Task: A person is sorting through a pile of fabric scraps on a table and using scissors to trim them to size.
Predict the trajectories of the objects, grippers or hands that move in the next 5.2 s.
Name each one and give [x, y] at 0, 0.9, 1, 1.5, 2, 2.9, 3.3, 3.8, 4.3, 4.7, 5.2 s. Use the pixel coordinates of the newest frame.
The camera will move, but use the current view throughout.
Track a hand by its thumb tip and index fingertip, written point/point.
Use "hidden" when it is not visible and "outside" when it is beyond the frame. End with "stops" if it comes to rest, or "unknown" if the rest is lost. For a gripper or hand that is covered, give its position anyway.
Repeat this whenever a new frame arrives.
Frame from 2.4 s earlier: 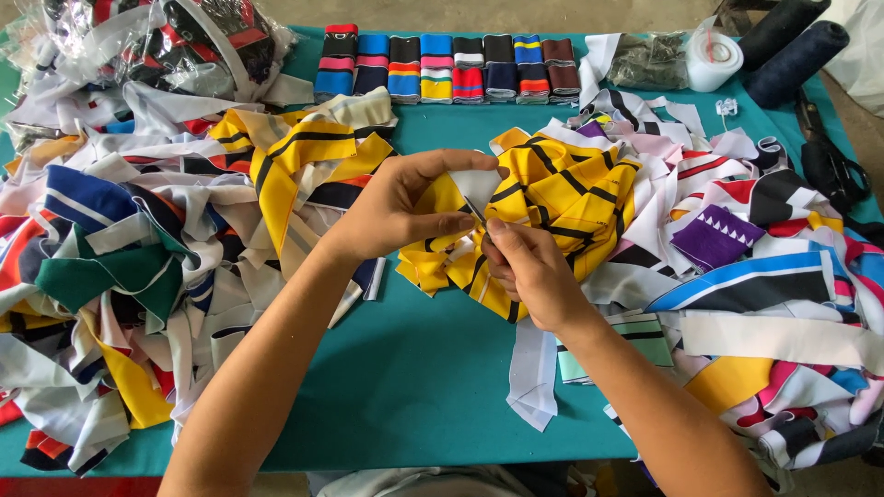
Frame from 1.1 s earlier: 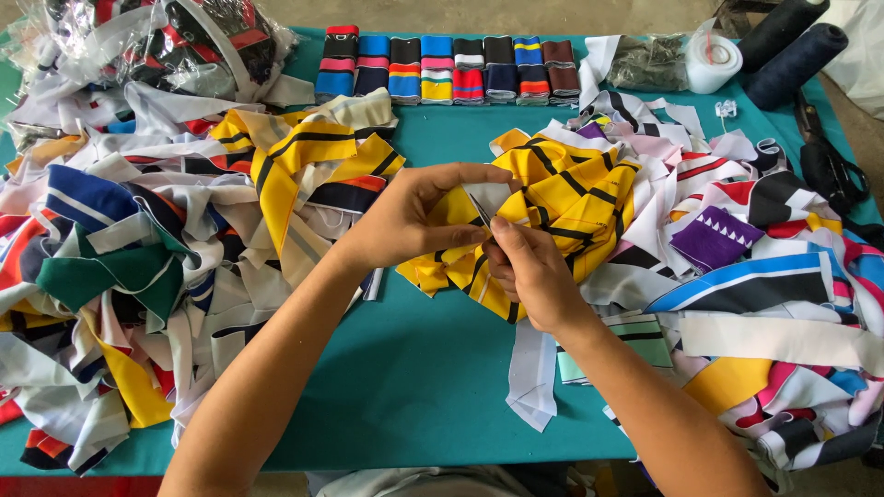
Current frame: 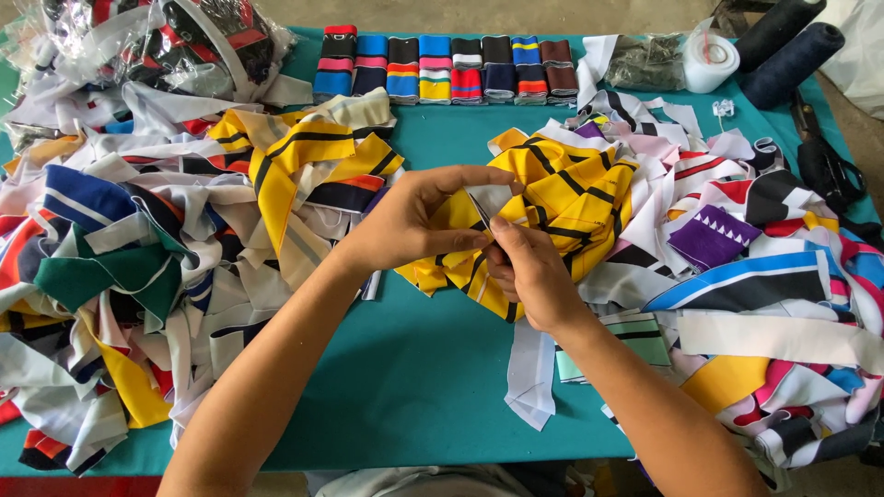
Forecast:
red and green thread snips: [488, 224] [490, 226] [491, 226] [509, 229] [545, 195] [518, 207] [544, 186] [602, 20] [557, 114] [550, 127] [559, 113]
yellow and cream striped fabric strip: [454, 217] [460, 222] [461, 221] [460, 222] [450, 234] [438, 193] [469, 222] [467, 170] [445, 171] [461, 175] [480, 164]
white fabric strip: [490, 199] [498, 201] [500, 201] [496, 201] [499, 201] [530, 216] stops
left hand: [486, 239]/[510, 173] [491, 250]/[513, 171] [491, 251]/[514, 173] [496, 250]/[518, 165] [466, 207]/[476, 135] [404, 123]/[378, 98] [415, 131]/[412, 119] [471, 126]/[461, 105] [428, 77]/[423, 108] [449, 88]/[442, 109] [530, 179]/[525, 87]
right hand: [499, 217]/[494, 257] [498, 217]/[497, 259] [498, 217]/[497, 259] [522, 212]/[499, 254] [515, 192]/[520, 195] [474, 239]/[479, 238] [496, 232]/[486, 210] [515, 93]/[533, 70] [481, 139]/[492, 97] [476, 152]/[491, 90] [521, 115]/[515, 113]

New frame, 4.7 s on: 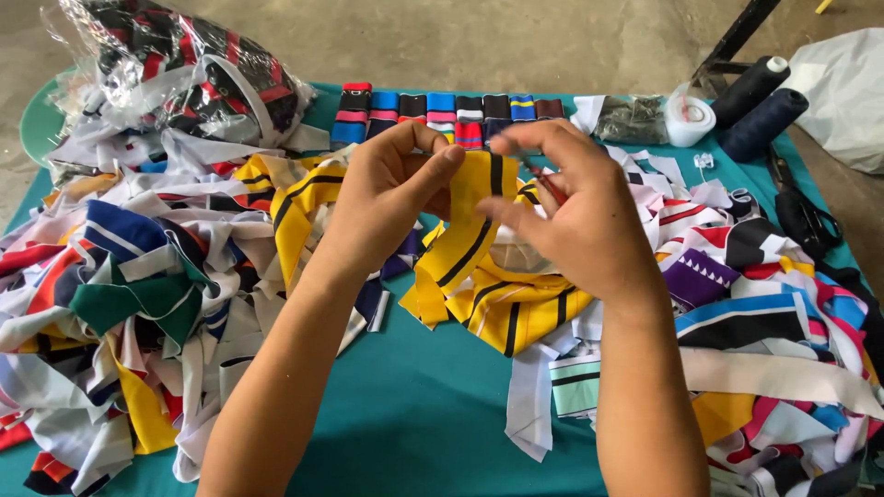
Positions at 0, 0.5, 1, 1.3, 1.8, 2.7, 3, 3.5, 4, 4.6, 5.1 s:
red and green thread snips: [544, 182] [551, 171] [558, 148] [577, 133] [543, 143] [739, 99] [776, 120] [805, 120] [556, 195] [589, 129] [569, 134]
yellow and cream striped fabric strip: [468, 221] [485, 211] [482, 233] [493, 212] [476, 224] [558, 190] [574, 183] [555, 161] [457, 215] [519, 195] [531, 224]
left hand: [460, 150]/[452, 165] [527, 226]/[523, 151] [504, 188]/[462, 209] [509, 217]/[515, 189] [504, 202]/[501, 207] [507, 227]/[495, 232] [481, 218]/[481, 226] [403, 176]/[421, 127] [459, 173]/[477, 162] [480, 205]/[497, 131] [521, 247]/[531, 242]
right hand: [481, 202]/[495, 151] [519, 172]/[515, 170] [517, 166]/[526, 173] [546, 141]/[542, 156] [512, 152]/[518, 158] [708, 92]/[692, 122] [756, 99]/[739, 117] [778, 113]/[750, 133] [502, 231]/[504, 176] [546, 142]/[543, 141] [529, 152]/[527, 160]

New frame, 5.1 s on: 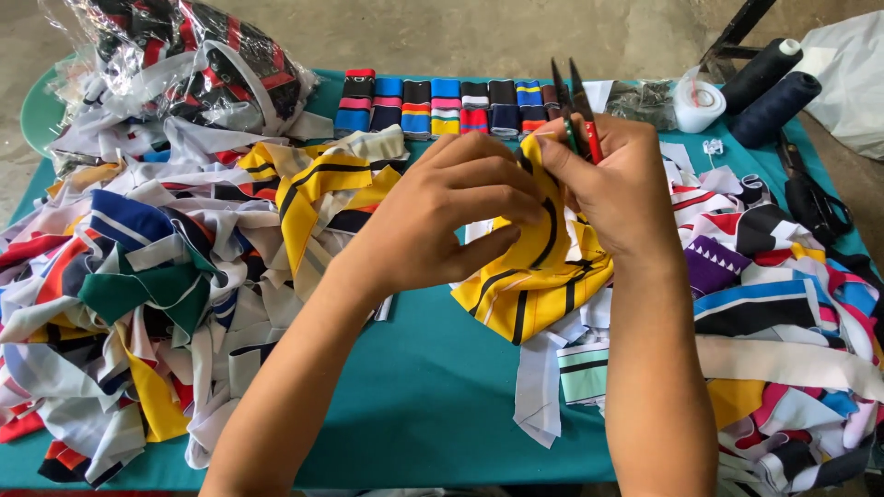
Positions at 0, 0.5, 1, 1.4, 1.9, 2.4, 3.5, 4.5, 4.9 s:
red and green thread snips: [577, 115] [570, 119] [600, 110] [605, 107] [555, 151] [538, 150] [585, 106] [597, 103] [765, 70]
yellow and cream striped fabric strip: [539, 207] [521, 206] [528, 191] [523, 179] [492, 207] [503, 216] [509, 198] [521, 192] [575, 159]
left hand: [530, 230]/[540, 225] [544, 254]/[505, 178] [461, 175]/[480, 145] [419, 108]/[430, 112] [491, 166]/[488, 170] [497, 209]/[512, 201] [506, 164]/[485, 191] [532, 207]/[533, 201] [507, 201]/[517, 188]
right hand: [536, 134]/[534, 143] [525, 142]/[528, 151] [549, 134]/[553, 138] [555, 135]/[572, 137] [509, 186]/[512, 175] [498, 170]/[499, 156] [524, 135]/[547, 138] [548, 130]/[554, 134] [701, 72]/[709, 79]

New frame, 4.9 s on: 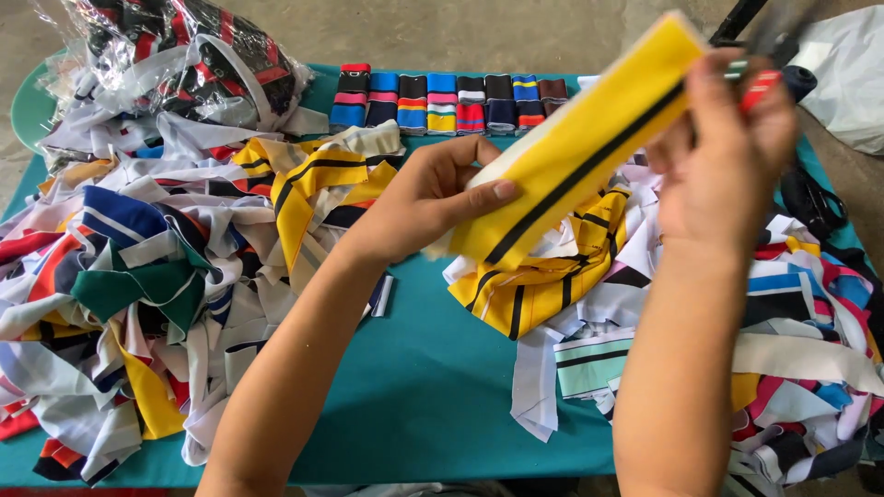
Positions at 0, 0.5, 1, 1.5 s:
red and green thread snips: [764, 62] [863, 91] [827, 82] [781, 70]
yellow and cream striped fabric strip: [573, 152] [633, 187] [709, 116] [624, 134]
left hand: [505, 194]/[515, 182] [493, 236]/[507, 205] [397, 179]/[413, 161] [530, 240]/[563, 193]
right hand: [699, 64]/[708, 71] [825, 67]/[824, 91] [881, 83]/[853, 94] [692, 75]/[704, 80]

